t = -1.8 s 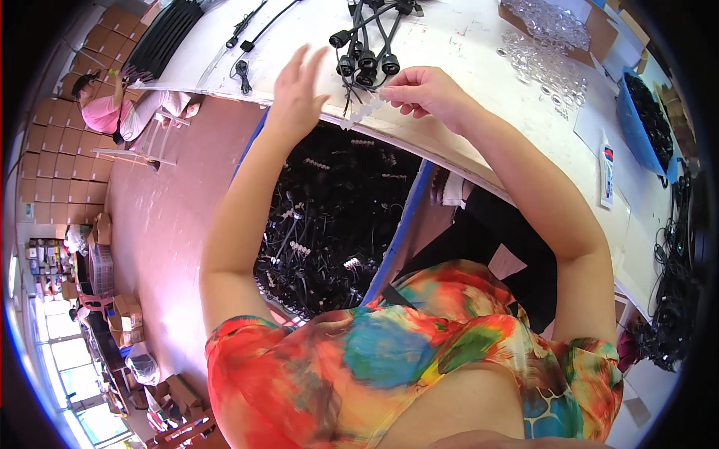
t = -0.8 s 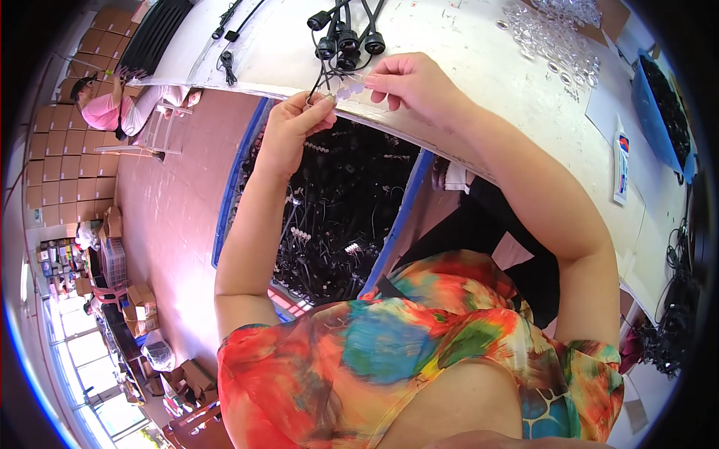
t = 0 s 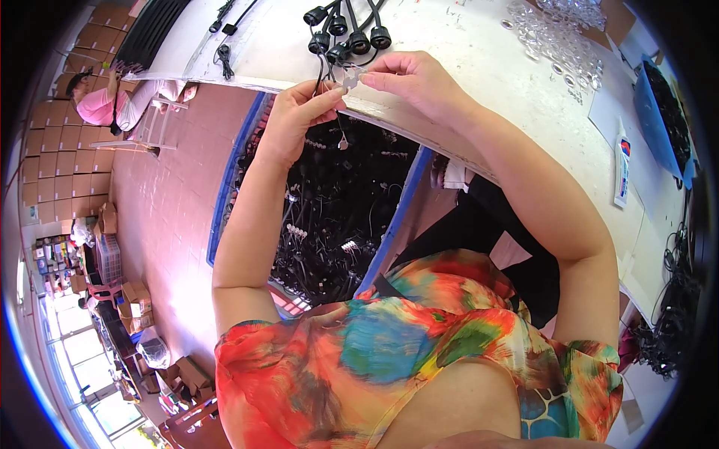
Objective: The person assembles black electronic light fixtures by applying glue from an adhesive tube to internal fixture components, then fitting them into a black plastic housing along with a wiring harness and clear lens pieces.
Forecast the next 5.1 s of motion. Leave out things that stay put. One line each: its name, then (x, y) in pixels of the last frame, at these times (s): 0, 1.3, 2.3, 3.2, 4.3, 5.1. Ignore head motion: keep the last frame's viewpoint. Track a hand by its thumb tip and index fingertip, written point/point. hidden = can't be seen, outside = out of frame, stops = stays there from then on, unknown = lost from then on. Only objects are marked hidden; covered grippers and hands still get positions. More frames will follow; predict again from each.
black socket cable bundle: (343, 28) (348, 29) (346, 4) (352, 22) (356, 19) (353, 3)
left hand: (337, 89)/(341, 92) (345, 91)/(349, 88) (357, 95)/(362, 98) (345, 93)/(346, 86) (351, 88)/(356, 89) (350, 81)/(353, 84)
right hand: (367, 80)/(367, 82) (377, 68)/(384, 69) (373, 83)/(375, 91) (385, 75)/(386, 76) (374, 74)/(375, 78) (370, 74)/(373, 80)

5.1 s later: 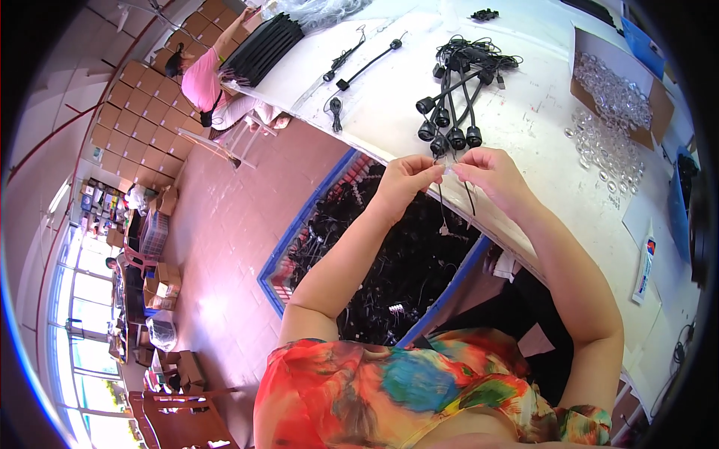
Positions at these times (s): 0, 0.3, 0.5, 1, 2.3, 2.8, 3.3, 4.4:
black socket cable bundle: (454, 103) (456, 101) (455, 100) (454, 103) (454, 100) (448, 108) (458, 119) (456, 104)
left hand: (440, 169)/(441, 172) (442, 172)/(444, 175) (441, 171)/(444, 175) (446, 169)/(445, 173) (442, 183)/(444, 182) (439, 179)/(443, 182) (443, 175)/(443, 177) (425, 94)/(420, 91)

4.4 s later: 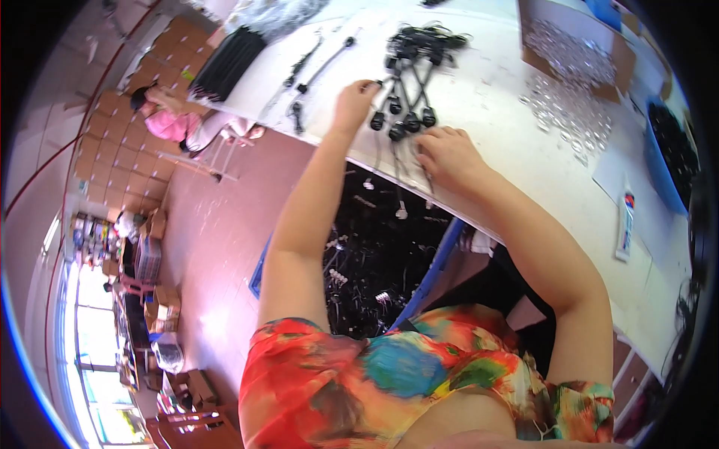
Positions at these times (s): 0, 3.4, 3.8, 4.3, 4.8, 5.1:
black socket cable bundle: hidden (335, 300) (336, 316) (338, 321) (338, 325) (342, 327)
left hand: (379, 86)/(374, 83) (336, 278)/(336, 275) (331, 300)/(330, 297) (335, 320)/(322, 308) (360, 329)/(332, 316) (356, 331)/(344, 322)
right hand: (424, 156)/(423, 146) (371, 222)/(368, 202) (352, 308)/(349, 304) (359, 314)/(356, 310) (331, 342)/(333, 334) (329, 359)/(327, 348)

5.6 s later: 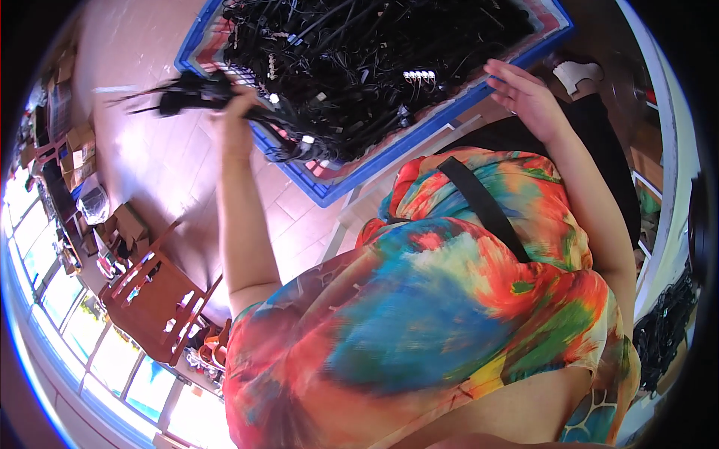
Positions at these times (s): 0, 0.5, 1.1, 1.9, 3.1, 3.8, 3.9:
black socket cable bundle: (225, 101) outside hidden hidden hidden hidden hidden
right hand: (507, 75)/(491, 64) (513, 96)/(505, 94) (550, 132)/(539, 117) unknown

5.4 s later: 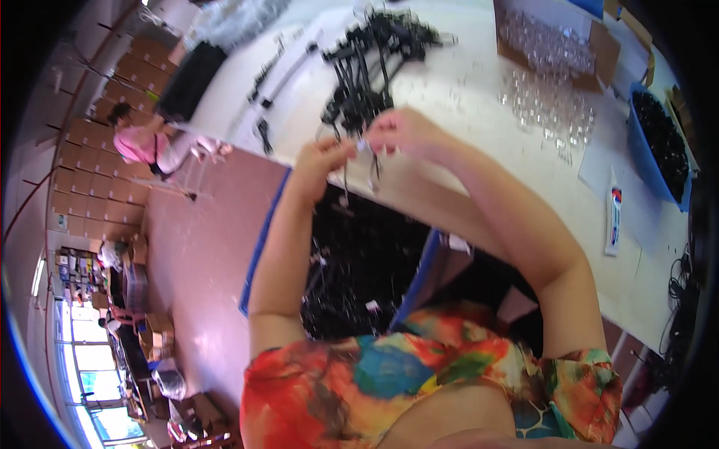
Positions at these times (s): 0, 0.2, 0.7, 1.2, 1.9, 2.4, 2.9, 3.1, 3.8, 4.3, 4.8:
black socket cable bundle: (357, 88) (360, 99) (357, 109) (355, 110) (353, 103) (348, 116) (354, 114) (353, 118) (352, 106) (348, 103) (361, 93)
right hand: (372, 140)/(376, 147) (372, 137)/(378, 146) (389, 127)/(396, 127) (367, 144)/(374, 146) (376, 142)/(383, 148) (364, 135)/(367, 118) (361, 148)/(364, 152) (361, 146)/(365, 159) (362, 151)/(365, 149) (362, 151)/(369, 155) (367, 152)/(375, 150)

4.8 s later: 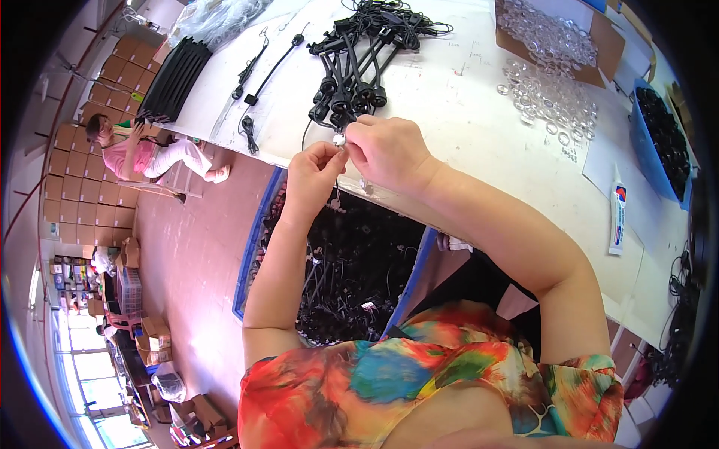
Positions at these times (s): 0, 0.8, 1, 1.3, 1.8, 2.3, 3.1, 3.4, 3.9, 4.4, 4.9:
black socket cable bundle: (345, 81) (360, 70) (353, 74) (365, 63) (358, 76) (358, 76) (368, 66) (365, 78) (365, 78) (365, 78) hidden
single black socket cable: hidden hidden hidden hidden hidden hidden hidden (352, 69) (344, 61) (282, 19) (452, 298)
left hand: (345, 153)/(344, 159) (307, 70)/(289, 73) (341, 57)/(327, 72) (350, 44)/(342, 39) (332, 50)/(325, 42) (401, 108)/(396, 98) (367, 100)/(375, 91) (357, 83)/(351, 74) (340, 62)/(339, 60) (285, 27)/(292, 14) (392, 273)/(424, 262)
right hand: (354, 146)/(362, 144) (353, 133)/(363, 144) (355, 156)/(362, 158) (355, 157)/(363, 159) (380, 93)/(377, 103) (398, 108)/(397, 109) (502, 295)/(492, 300) (523, 270)/(516, 273) (472, 154)/(473, 154) (489, 153)/(489, 151) (480, 310)/(485, 283)

